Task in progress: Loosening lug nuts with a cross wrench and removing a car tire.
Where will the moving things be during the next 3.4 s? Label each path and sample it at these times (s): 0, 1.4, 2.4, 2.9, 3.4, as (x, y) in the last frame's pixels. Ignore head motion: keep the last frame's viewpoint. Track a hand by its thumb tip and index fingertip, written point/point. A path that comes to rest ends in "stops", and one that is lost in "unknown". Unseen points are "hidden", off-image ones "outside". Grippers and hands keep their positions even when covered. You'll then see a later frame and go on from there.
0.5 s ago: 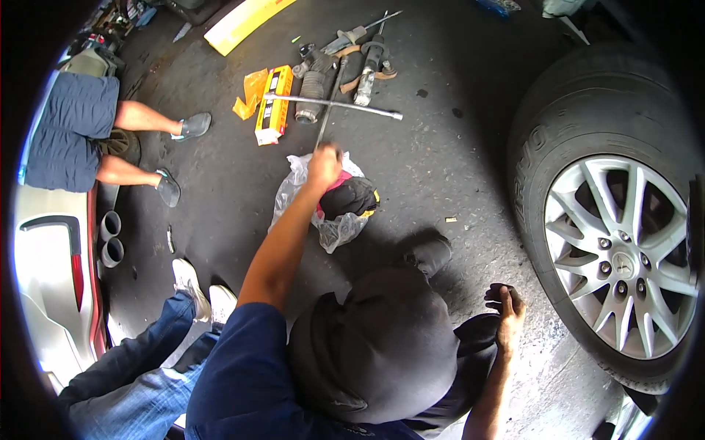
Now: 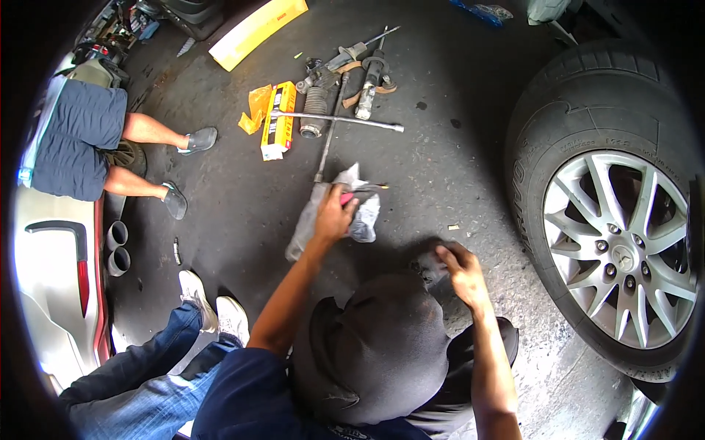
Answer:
clear plastic bag: (328, 213) (359, 153) (359, 153) hidden hidden
red, black and yellow work gloves: (355, 195) (432, 191) (343, 167) hidden hidden
left hand: (356, 198)/(346, 187) (426, 158)/(432, 163) (359, 155)/(357, 145) (509, 67)/(502, 64) (403, 137)/(389, 135)
right hand: (442, 249)/(436, 247) (475, 198)/(436, 185) (501, 257)/(485, 254) (505, 291)/(490, 284) outside

